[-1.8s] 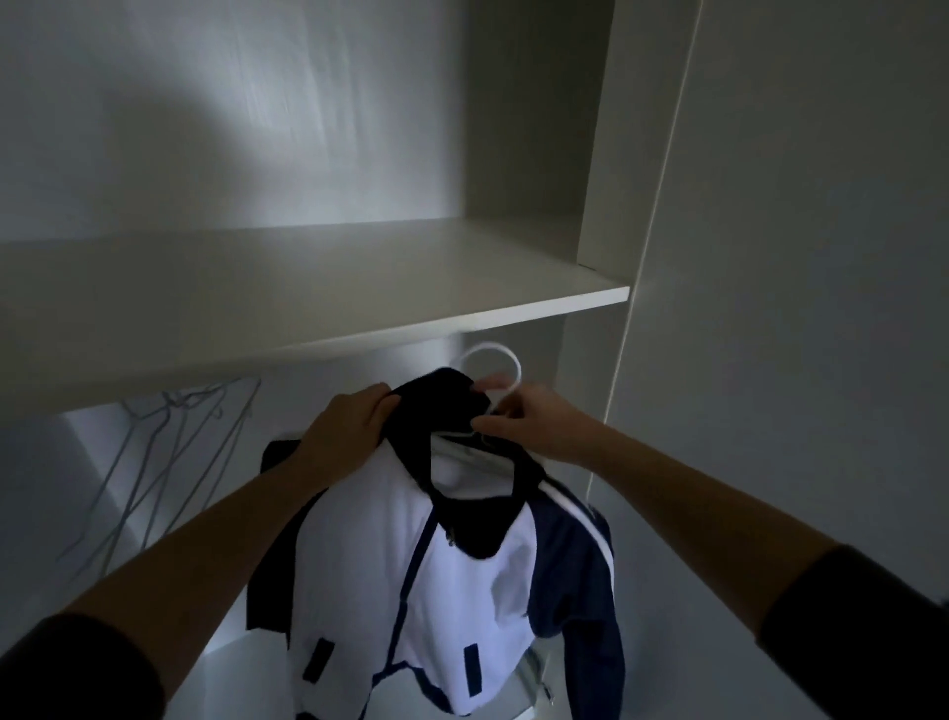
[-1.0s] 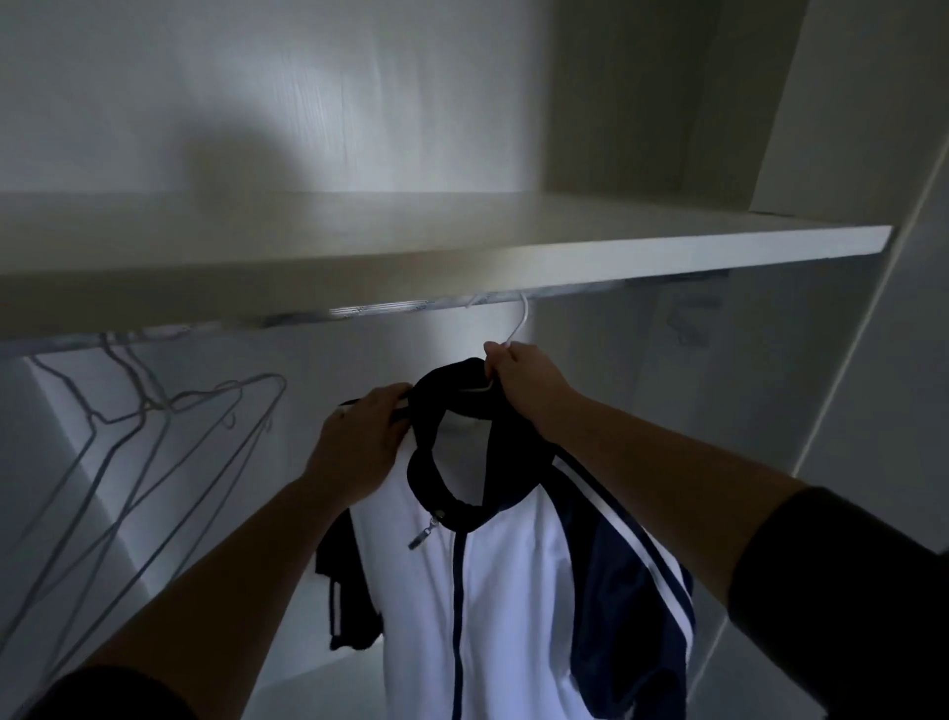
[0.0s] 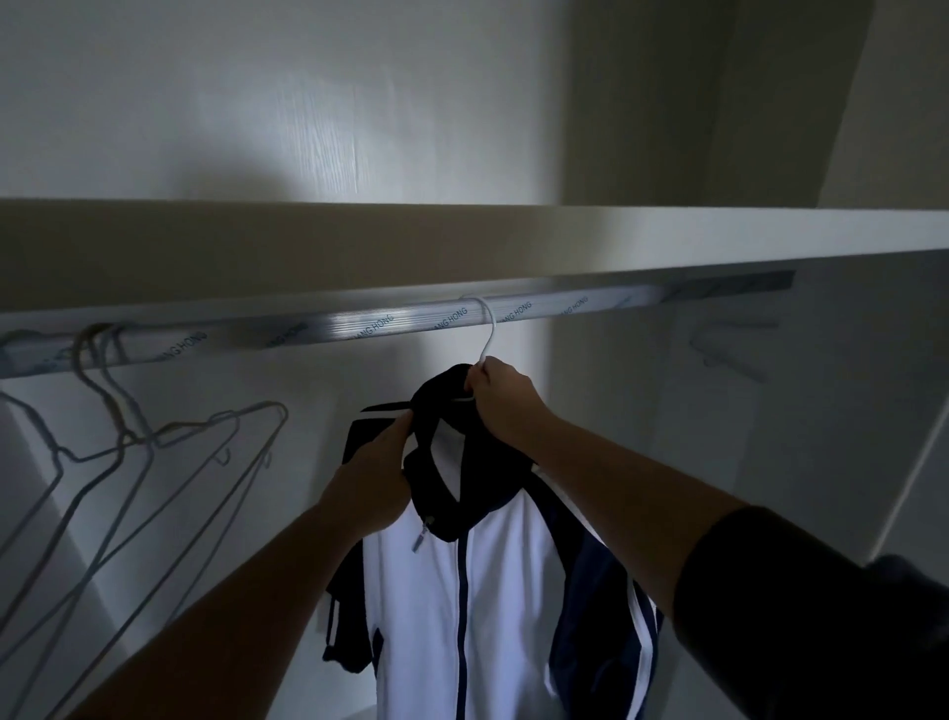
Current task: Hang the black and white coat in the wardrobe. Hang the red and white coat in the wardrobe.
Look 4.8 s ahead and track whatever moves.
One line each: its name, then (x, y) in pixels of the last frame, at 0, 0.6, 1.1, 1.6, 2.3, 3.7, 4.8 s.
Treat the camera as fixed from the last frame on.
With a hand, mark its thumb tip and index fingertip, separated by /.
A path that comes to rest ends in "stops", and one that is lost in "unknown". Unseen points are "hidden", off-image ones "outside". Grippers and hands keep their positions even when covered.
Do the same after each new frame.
black and white coat: (489, 572) (543, 617) outside outside hidden hidden hidden
left hand: (417, 454)/(427, 398) (481, 508)/(478, 424) unknown
right hand: (476, 367)/(472, 388) (573, 450)/(562, 422) unknown

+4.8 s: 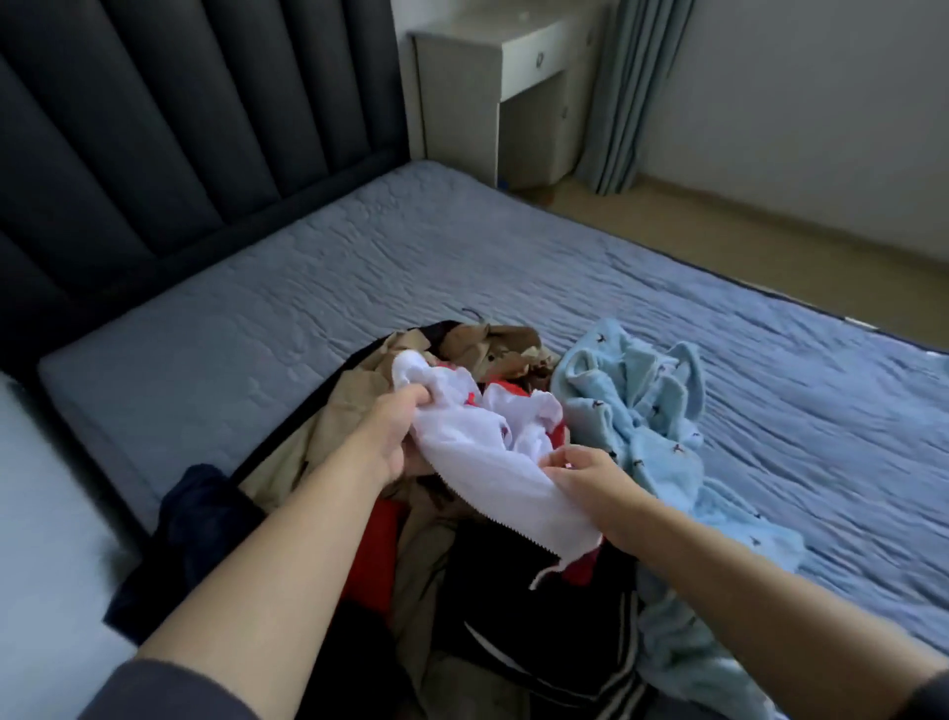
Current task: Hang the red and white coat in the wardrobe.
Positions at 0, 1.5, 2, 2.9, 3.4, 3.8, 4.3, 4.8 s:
red and white coat: (497, 453) (549, 656) (606, 704) hidden hidden outside (744, 689) (744, 689)
left hand: (431, 402)/(455, 406) (536, 676)/(525, 629) outside/(708, 669) unknown
right hand: (540, 476)/(538, 482) (648, 663)/(655, 673) outside unknown

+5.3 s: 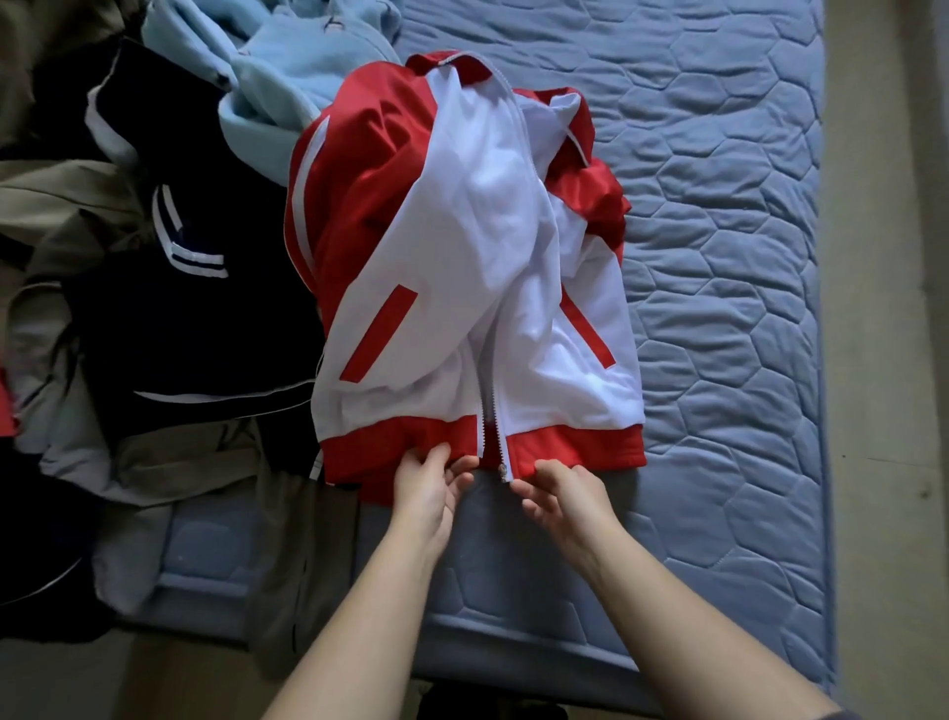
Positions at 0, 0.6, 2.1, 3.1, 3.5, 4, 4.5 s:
red and white coat: (469, 282) (466, 289) (466, 284) (468, 285) (469, 289) (472, 305) (469, 295)
left hand: (446, 443)/(444, 439) (481, 472)/(479, 477) (490, 460)/(486, 478) (492, 479)/(492, 496) (495, 500)/(487, 521) (470, 520)/(457, 547) (503, 439)/(498, 446)
right hand: (531, 467)/(539, 469) (507, 465)/(507, 473) (507, 474)/(510, 485) (502, 493)/(496, 519) (518, 475)/(509, 479) (513, 413)/(502, 421) (537, 387)/(530, 392)

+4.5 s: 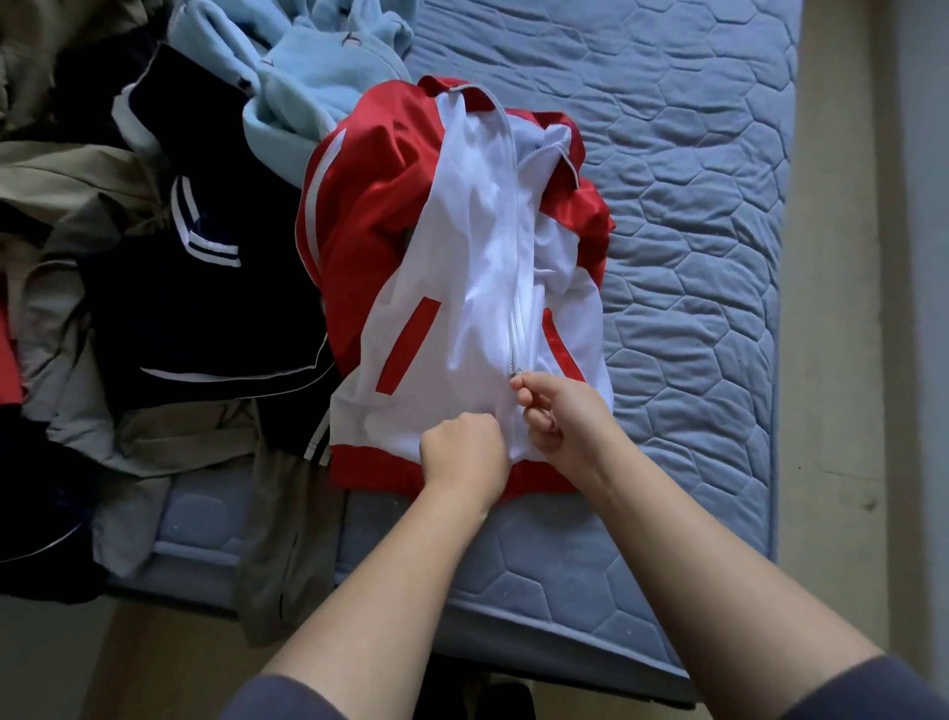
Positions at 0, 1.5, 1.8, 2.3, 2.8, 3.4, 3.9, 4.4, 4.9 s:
red and white coat: (463, 297) (483, 349) (485, 364) (488, 351) hidden hidden hidden hidden hidden
left hand: (486, 429)/(481, 436) (492, 239)/(476, 239) (515, 206)/(479, 161) (455, 202)/(465, 192) unknown
right hand: (519, 383)/(512, 387) (575, 315)/(569, 326) (587, 288)/(591, 293) (616, 279)/(601, 251) unknown

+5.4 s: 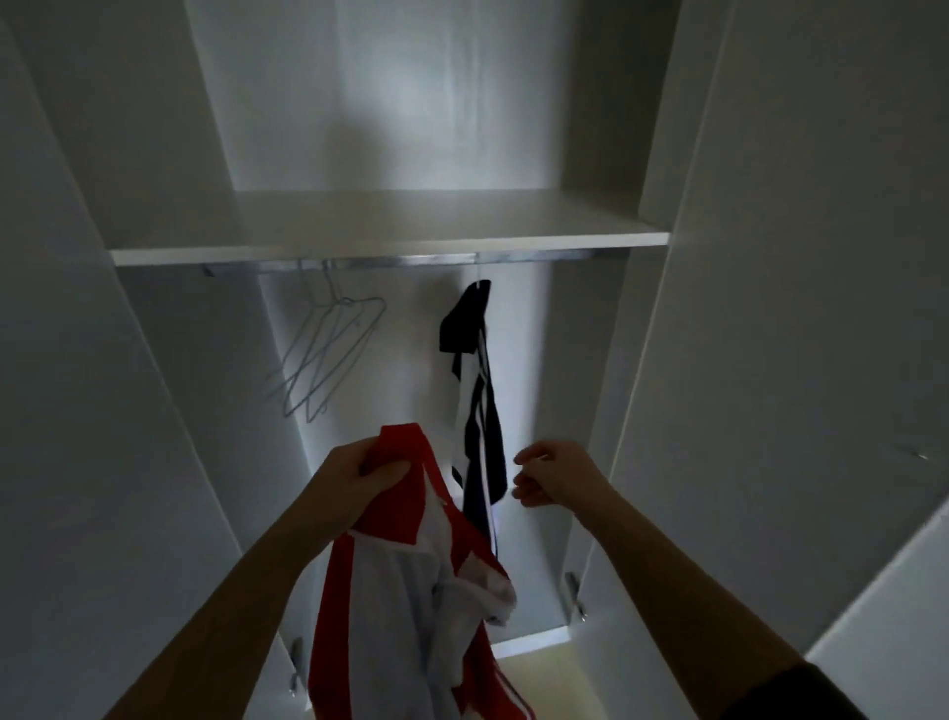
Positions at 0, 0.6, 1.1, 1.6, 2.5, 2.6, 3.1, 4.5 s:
red and white coat: (408, 586) (275, 448) (285, 439) (289, 451) (291, 443) (296, 444) (317, 477) (374, 493)
white hanger: (338, 344) (338, 344) (344, 352) (387, 349) (429, 332) (433, 337) (445, 423) (561, 492)
left hand: (407, 457)/(410, 448) (280, 380)/(284, 365) (272, 384)/(276, 374) (283, 381)/(287, 372) (293, 376)/(296, 366) (296, 375)/(301, 366) (331, 387)/(338, 379) (387, 371)/(383, 377)
right hand: (532, 469)/(517, 469) (347, 356)/(345, 356) (328, 335)/(332, 324) (372, 314)/(369, 314) (419, 304)/(414, 304) (421, 310)/(415, 310) (433, 380)/(427, 399) (572, 434)/(568, 456)

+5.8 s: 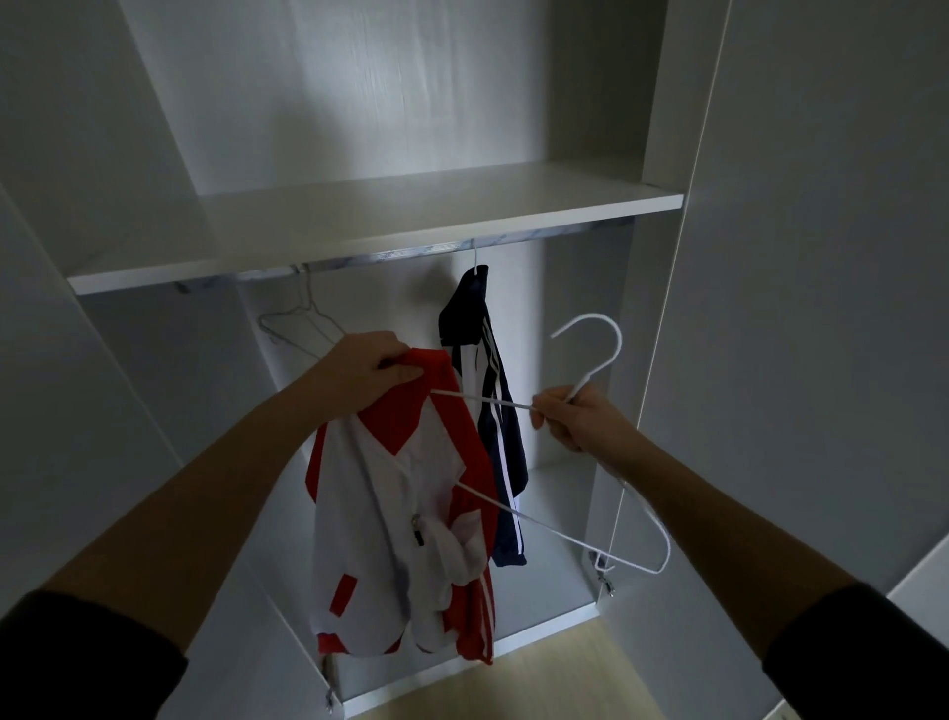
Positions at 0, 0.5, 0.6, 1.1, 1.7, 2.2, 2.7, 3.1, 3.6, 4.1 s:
red and white coat: (403, 505) (399, 507) (395, 499) (396, 488) (369, 459) (406, 484) (456, 469) (463, 472) (487, 492) (522, 503)
white hanger: (541, 453) (515, 437) (505, 437) (466, 394) (441, 336) (425, 358) (483, 350) (518, 353) (517, 340) (546, 359)
left hand: (419, 369)/(407, 378) (449, 379)/(438, 372) (468, 379)/(455, 373) (429, 343)/(425, 348) (403, 300)/(395, 309) (383, 331)/(387, 320) (441, 329)/(438, 322) (478, 344)/(470, 336) (439, 337)/(447, 327) (426, 350)/(445, 347)
right hand: (537, 395)/(538, 425) (507, 382)/(506, 409) (482, 380)/(484, 406) (543, 445)/(555, 419) (490, 460)/(493, 465) (574, 422)/(566, 425) (645, 401)/(647, 409) (573, 340)/(582, 351) (533, 340)/(546, 371) (517, 341)/(533, 368)

